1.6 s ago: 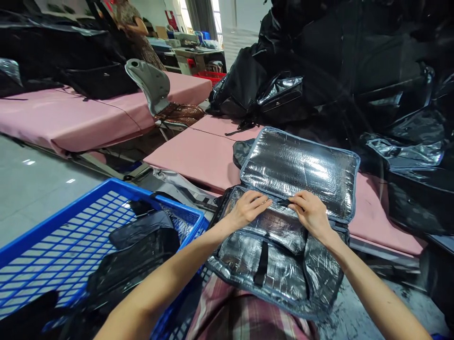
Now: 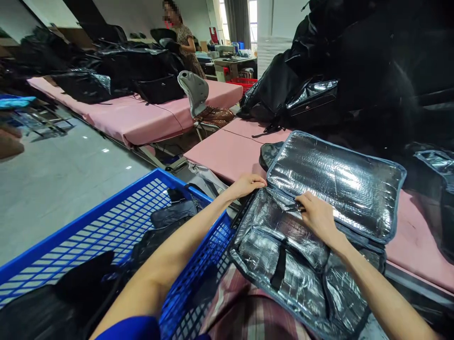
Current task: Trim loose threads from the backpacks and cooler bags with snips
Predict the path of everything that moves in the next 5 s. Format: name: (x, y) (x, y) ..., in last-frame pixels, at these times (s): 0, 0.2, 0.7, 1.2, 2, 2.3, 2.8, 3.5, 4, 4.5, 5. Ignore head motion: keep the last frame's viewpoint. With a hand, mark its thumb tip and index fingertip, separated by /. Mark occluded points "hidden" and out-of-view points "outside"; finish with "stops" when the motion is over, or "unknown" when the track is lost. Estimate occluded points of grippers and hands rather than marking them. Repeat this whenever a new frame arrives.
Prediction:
black cooler bag with silver foil lining: (316, 225) (316, 225) (312, 228) (310, 232) (313, 233) (310, 232) (313, 232) stops
small black thread snips: (299, 206) (302, 200) (300, 195) (303, 198) (375, 265) (356, 252) (363, 241) (339, 227) (346, 233) hidden hidden
left hand: (264, 185)/(267, 187) (265, 183)/(266, 188) (266, 188)/(267, 190) (265, 191)/(264, 194) (302, 224)/(315, 227) (327, 224)/(328, 227) (326, 225)/(323, 228) (322, 222)/(325, 227) (321, 218)/(325, 224) (337, 238)/(332, 229) (330, 234)/(330, 233)
right hand: (305, 208)/(299, 201) (299, 203)/(297, 204) (296, 203)/(300, 204) (296, 207)/(297, 207) (396, 273)/(376, 260) (373, 251)/(356, 242) (358, 243)/(360, 250) (345, 229)/(341, 229) (352, 229)/(345, 230) (361, 235)/(348, 230) (356, 236)/(348, 232)

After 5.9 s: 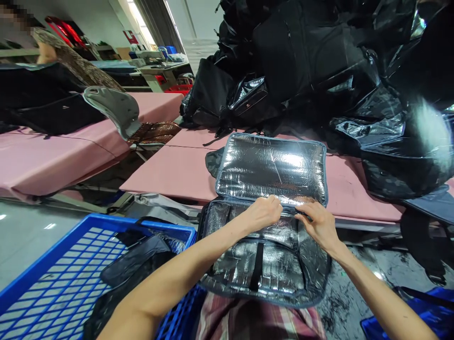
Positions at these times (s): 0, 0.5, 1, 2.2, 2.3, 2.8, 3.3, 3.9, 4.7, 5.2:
black cooler bag with silver foil lining: (268, 218) (268, 219) (267, 219) (267, 232) (265, 233) (271, 223) (274, 223) stops
small black thread snips: (298, 213) (295, 213) (294, 212) (278, 209) (279, 204) (284, 191) (285, 192) (284, 191) (284, 193) (267, 192)
left hand: (275, 208)/(273, 212) (273, 209)/(274, 212) (270, 209)/(273, 211) (245, 209)/(246, 210) (248, 208)/(248, 208) (258, 195)/(258, 199) (242, 195)/(247, 197) (228, 188)/(229, 189) (222, 197)/(223, 202) (231, 197)/(229, 201)
right hand: (298, 213)/(296, 209) (292, 211)/(291, 210) (289, 211)/(288, 209) (278, 212)/(278, 216) (278, 209)/(282, 213) (281, 199)/(286, 201) (286, 198)/(288, 199) (281, 197)/(289, 195) (274, 198)/(279, 202) (258, 196)/(260, 193)

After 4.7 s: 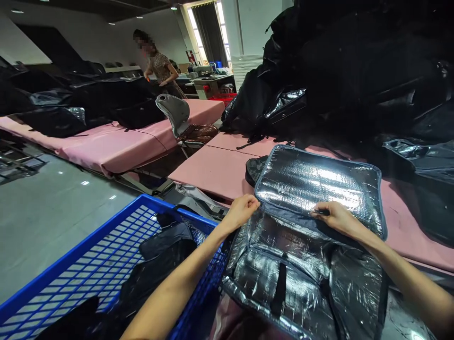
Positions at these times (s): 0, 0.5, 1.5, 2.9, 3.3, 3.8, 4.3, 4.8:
small black thread snips: (321, 212) (303, 207) (277, 209) (305, 212) stops
left hand: (258, 203)/(257, 208) (266, 205)/(262, 208) (262, 206)/(260, 212) (287, 205)/(286, 209) stops
right hand: (310, 215)/(314, 220) (293, 209)/(295, 206) (275, 211)/(274, 210) (313, 213)/(304, 210) (312, 213)/(305, 210) (310, 212)/(309, 212) (307, 210)/(306, 209) (312, 209)/(310, 208)

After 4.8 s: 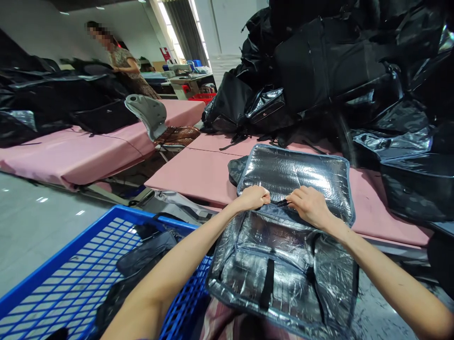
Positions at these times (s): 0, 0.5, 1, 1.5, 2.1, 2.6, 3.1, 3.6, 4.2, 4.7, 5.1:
right hand: (290, 201)/(289, 200) (287, 203)/(286, 205) (287, 202)/(286, 203) (285, 203)/(285, 203) (291, 207)/(289, 207) (291, 205)/(290, 206) (289, 204)/(289, 207) (291, 204)/(291, 206) stops

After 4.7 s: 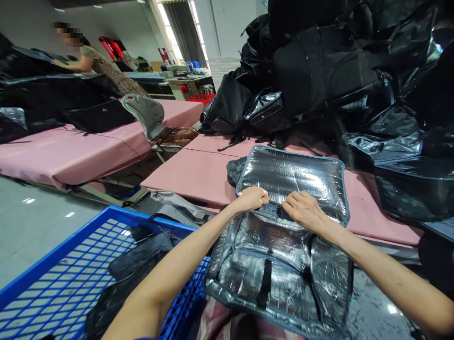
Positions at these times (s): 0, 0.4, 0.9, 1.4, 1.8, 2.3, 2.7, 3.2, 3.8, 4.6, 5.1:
small black thread snips: (281, 208) (283, 208) (330, 223) (329, 217) (312, 209) (301, 210) (298, 208) (298, 212) (298, 213) (298, 210) (305, 212)
left hand: (266, 201)/(264, 205) (265, 201)/(263, 206) (300, 211)/(299, 215) unknown
right hand: (289, 203)/(291, 209) (290, 203)/(290, 207) (336, 226)/(323, 220) (328, 218)/(326, 222) (316, 215)/(314, 205) (306, 209)/(304, 212) (300, 207)/(301, 209) (304, 209)/(301, 210) (302, 210)/(301, 211) (303, 209)/(301, 210) (310, 209)/(308, 209)

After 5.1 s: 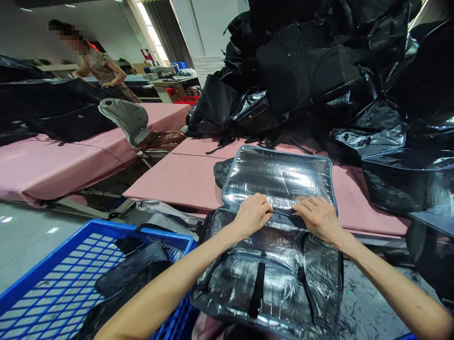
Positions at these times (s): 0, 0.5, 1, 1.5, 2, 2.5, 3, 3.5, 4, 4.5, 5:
black cooler bag with silver foil lining: (272, 237) (272, 239) (273, 242) (273, 242) (272, 244) (268, 259) (271, 254) (270, 252) (269, 247) (271, 242) (274, 227)
small black thread snips: (291, 212) (290, 216) (294, 219) (292, 219) (289, 220) (275, 253) (283, 234) (298, 226) (275, 229) (249, 218) (338, 195)
left hand: (271, 211)/(270, 213) (281, 215)/(278, 221) (279, 216)/(278, 221) (281, 215)/(280, 219) (266, 219)/(273, 225) (257, 231)/(262, 240) (265, 227)/(264, 236) (264, 226)/(266, 239) (242, 218)/(246, 225) (241, 220)/(246, 226) (221, 203)/(218, 206)
right hand: (296, 209)/(294, 209) (300, 214)/(296, 214) (302, 215)/(298, 213) (301, 216)/(298, 215) (300, 217)/(294, 211) (283, 235)/(278, 234) (293, 230)/(278, 226) (294, 227)/(297, 214) (284, 231)/(280, 227) (253, 216)/(253, 217) (327, 194)/(334, 186)

